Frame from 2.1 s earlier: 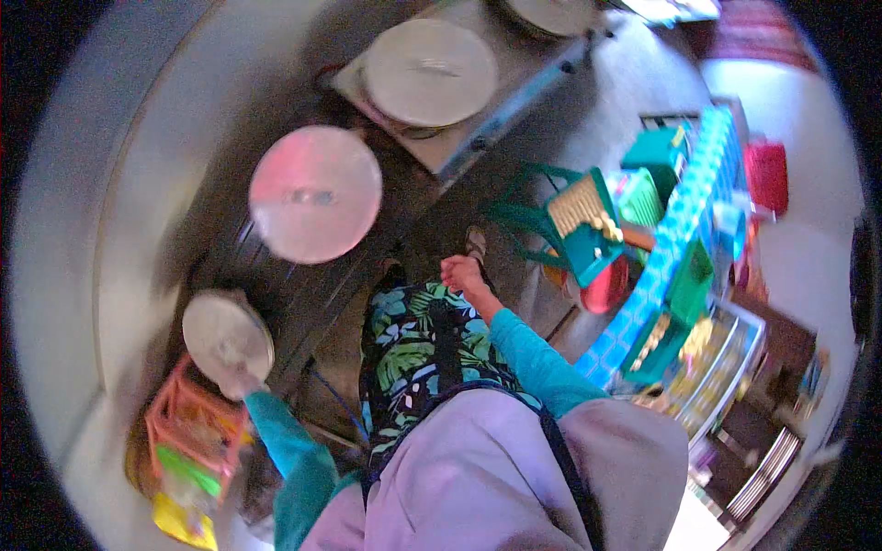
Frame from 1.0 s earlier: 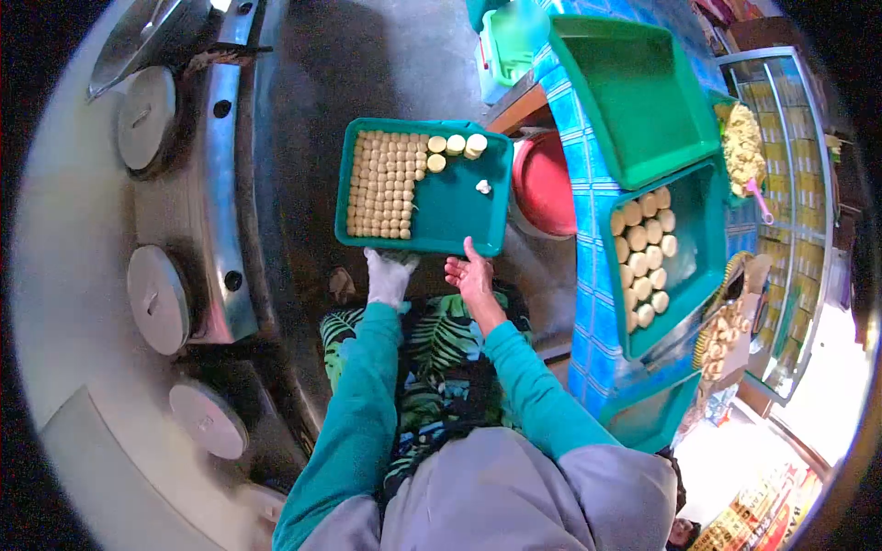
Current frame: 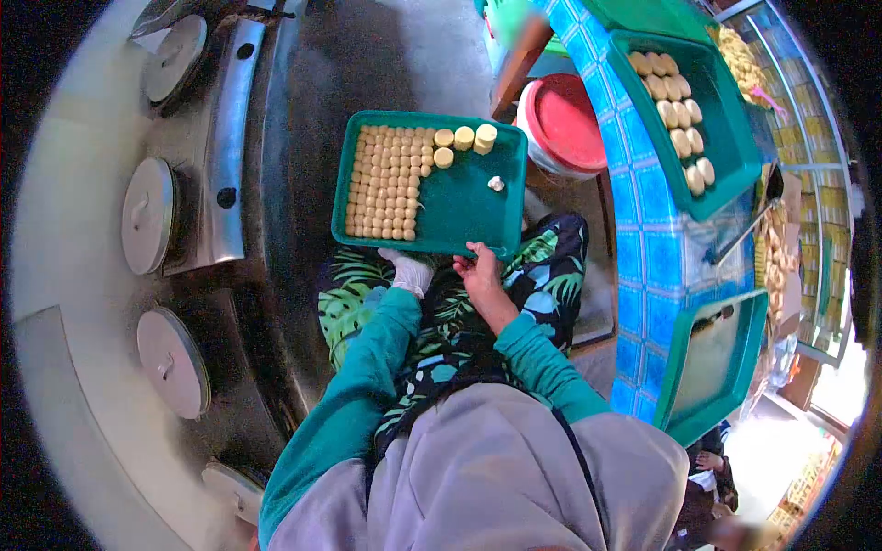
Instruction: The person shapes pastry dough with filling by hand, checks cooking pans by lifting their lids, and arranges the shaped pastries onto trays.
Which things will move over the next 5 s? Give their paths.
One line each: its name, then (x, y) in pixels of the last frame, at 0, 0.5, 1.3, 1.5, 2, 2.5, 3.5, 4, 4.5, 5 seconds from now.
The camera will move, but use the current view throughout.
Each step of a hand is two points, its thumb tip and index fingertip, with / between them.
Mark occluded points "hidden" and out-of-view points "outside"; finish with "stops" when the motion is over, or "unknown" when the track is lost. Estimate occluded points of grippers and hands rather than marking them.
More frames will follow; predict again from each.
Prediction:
piece of pastry dough: (496, 183) (496, 183) (489, 184) (486, 187) (479, 194) (474, 198) (461, 208) (467, 205) stops
left hand: (421, 260)/(415, 235) (392, 270)/(416, 264) (443, 218)/(439, 209) (449, 218)/(445, 208) (452, 218)/(449, 208) (467, 229)/(466, 193) (458, 238)/(465, 229) (456, 239)/(461, 233) (482, 230)/(470, 191) (475, 241)/(470, 207)
right hand: (470, 240)/(471, 241) (463, 248)/(458, 252) (487, 180)/(484, 179) (481, 179)/(481, 178) (482, 192)/(479, 187) (477, 207)/(476, 195) (451, 167)/(433, 147) (442, 171)/(425, 149) (490, 207)/(477, 191) (497, 223)/(483, 203)

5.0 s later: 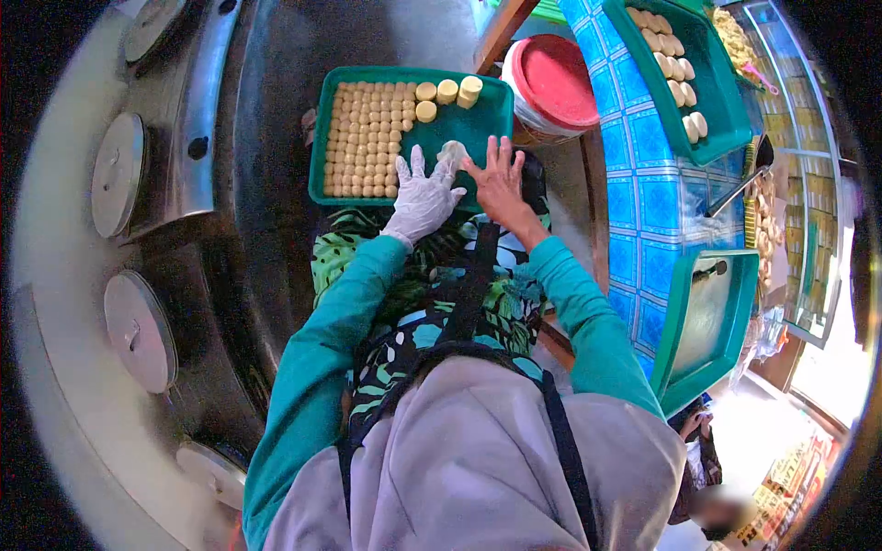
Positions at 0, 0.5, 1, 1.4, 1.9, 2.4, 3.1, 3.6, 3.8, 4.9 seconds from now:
yellow filling disc: (471, 85) (471, 85) (471, 85) (471, 85) (471, 85) (471, 85) (471, 85) (471, 85) (471, 85) (479, 110)
left hand: (459, 192)/(454, 157) (453, 179)/(449, 145) (425, 174)/(432, 150) (419, 180)/(426, 160) (463, 192)/(454, 158) (456, 169)/(452, 136) (451, 168)/(445, 135) (452, 182)/(446, 151) (455, 189)/(450, 159) (455, 161)/(442, 166)
right hand: (482, 175)/(467, 154) (468, 156)/(454, 141) (458, 158)/(445, 142) (457, 169)/(438, 152) (481, 177)/(466, 162) (471, 159)/(455, 142) (476, 155)/(463, 141) (478, 174)/(463, 159) (476, 179)/(460, 163) (471, 117)/(481, 91)

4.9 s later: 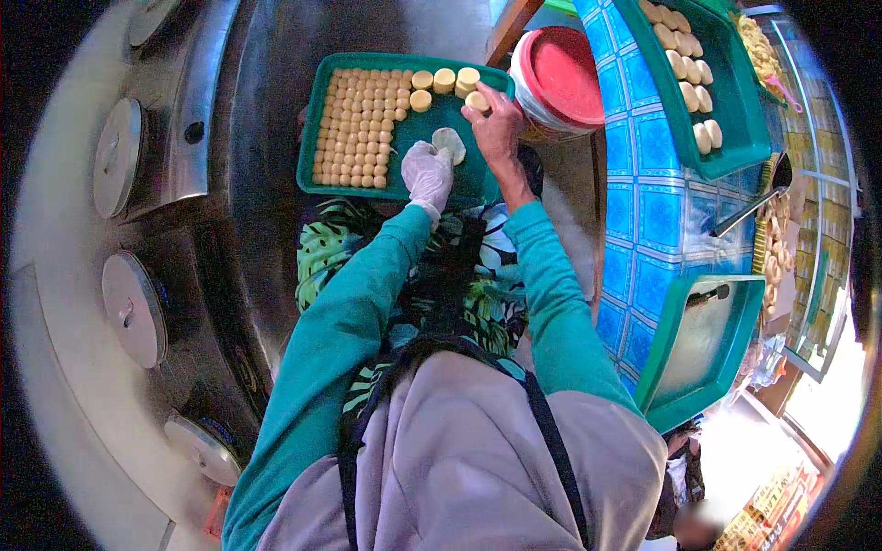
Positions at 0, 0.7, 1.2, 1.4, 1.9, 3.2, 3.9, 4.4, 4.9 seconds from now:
piece of pastry dough: (448, 143) (441, 142) (442, 141) (442, 142) (445, 142) (436, 160) (438, 186) (438, 183) (441, 171)
yellow filling disc: (475, 102) (447, 142) (447, 146) (448, 145) (445, 140) (436, 155) hidden hidden hidden
left hand: (447, 154)/(435, 158) (432, 153)/(431, 154) (437, 145)/(440, 145) (435, 139)/(436, 141) (436, 141)/(445, 138) (426, 151)/(429, 144) (435, 173)/(439, 156) (439, 162)/(445, 157) (447, 171)/(446, 160)
right hand: (465, 109)/(477, 82) (448, 148)/(445, 126) (447, 143)/(446, 134) (446, 144)/(447, 134) (450, 134)/(448, 132) (451, 162)/(451, 148) (449, 175)/(444, 167) (454, 173)/(452, 166) (455, 168)/(455, 160)

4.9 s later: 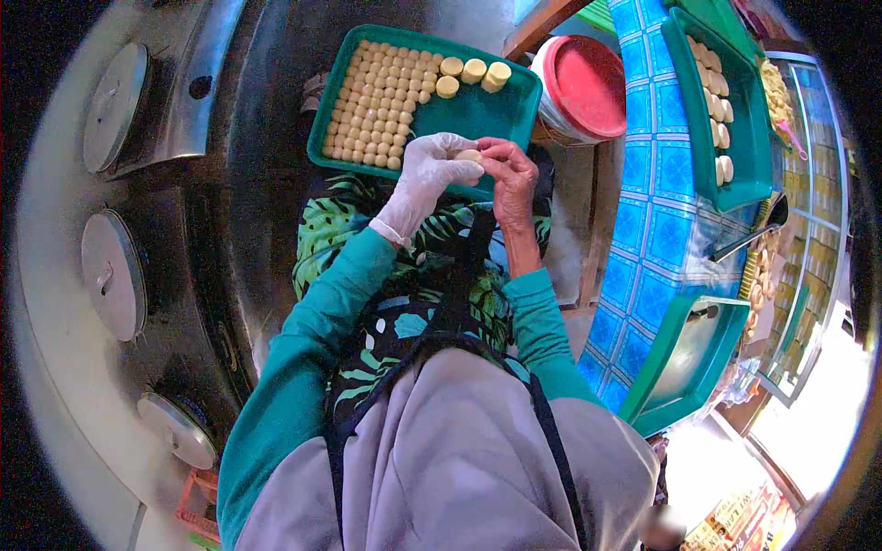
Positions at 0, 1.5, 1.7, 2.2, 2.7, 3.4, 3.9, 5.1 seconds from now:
piece of pastry dough: (469, 161) (466, 156) (465, 162) (462, 165) (464, 163) (464, 168) (455, 173) (470, 180)
left hand: (478, 163)/(476, 151) (463, 141)/(479, 139) (457, 144)/(470, 143) (455, 148)/(466, 141) (461, 152)/(466, 144) (462, 158)/(467, 153) (453, 157)/(458, 152) (472, 167)/(476, 161)
right hand: (483, 161)/(483, 153) (506, 146)/(475, 137) (500, 143)/(465, 139) (485, 138)/(450, 137) (477, 161)/(471, 152) (470, 154)/(471, 152) (471, 181)/(472, 173) (482, 177)/(484, 172)

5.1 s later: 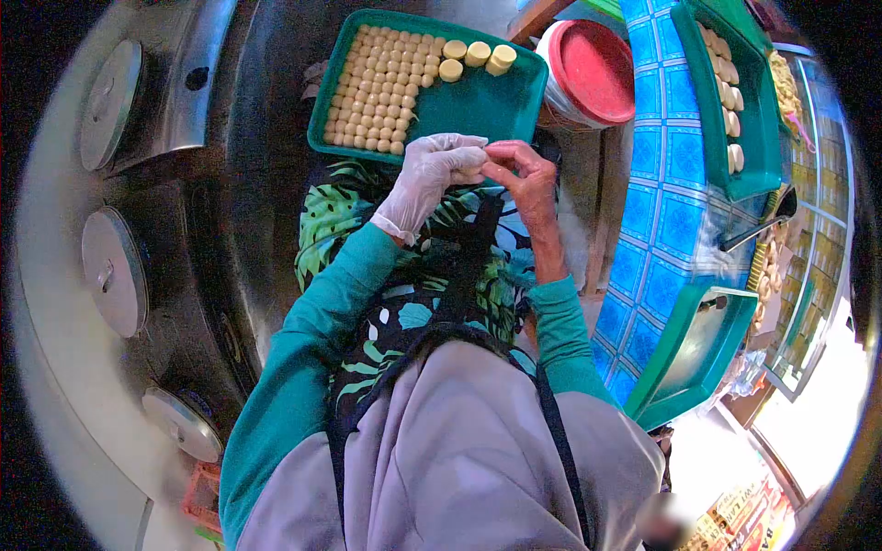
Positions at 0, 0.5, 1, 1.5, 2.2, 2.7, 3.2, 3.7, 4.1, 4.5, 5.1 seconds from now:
piece of pastry dough: (475, 164) (472, 165) (470, 160) (467, 141) (467, 157) (459, 153) (478, 133) (475, 139) (466, 137) stops
left hand: (478, 151)/(481, 145) (473, 154)/(478, 149) (471, 146)/(477, 138) (460, 130)/(471, 119) (463, 140)/(472, 130) (453, 125)/(469, 118) (455, 120)/(474, 106) (465, 128)/(481, 124) (448, 120)/(466, 107) (458, 133)/(475, 127) (445, 123)/(463, 113)
right hand: (488, 161)/(490, 156) (483, 162)/(481, 151) (483, 137)/(491, 141) (496, 144)/(493, 139) (470, 149)/(474, 133) (471, 153)/(456, 134) (512, 127)/(520, 76) (473, 159)/(505, 115) (480, 148)/(487, 145) (476, 148)/(483, 146) (489, 140)/(488, 137)

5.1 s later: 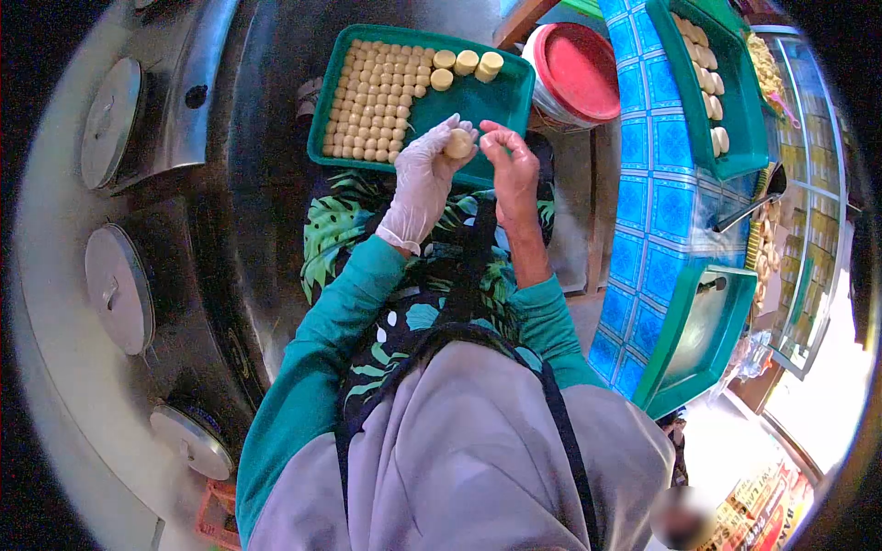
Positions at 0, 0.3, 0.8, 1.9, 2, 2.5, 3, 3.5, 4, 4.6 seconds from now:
piece of pastry dough: (458, 143) (460, 146) (456, 146) (455, 136) (454, 136) (456, 141) (456, 138) (453, 130) (465, 140) (477, 145)
left hand: (441, 128)/(457, 118) (447, 131)/(460, 118) (440, 130)/(458, 123) (460, 138)/(461, 117) (460, 139)/(461, 119) (453, 130)/(462, 120) (447, 133)/(457, 117) (439, 124)/(448, 110) (461, 135)/(468, 121) (475, 142)/(481, 127)
right hand: (483, 142)/(482, 140) (473, 147)/(477, 145) (490, 134)/(485, 132) (595, 161)/(591, 163) (590, 174)/(589, 174) (568, 221)/(567, 221) (559, 216)/(558, 209) (459, 156)/(477, 114) (473, 155)/(493, 115) (480, 155)/(488, 139)

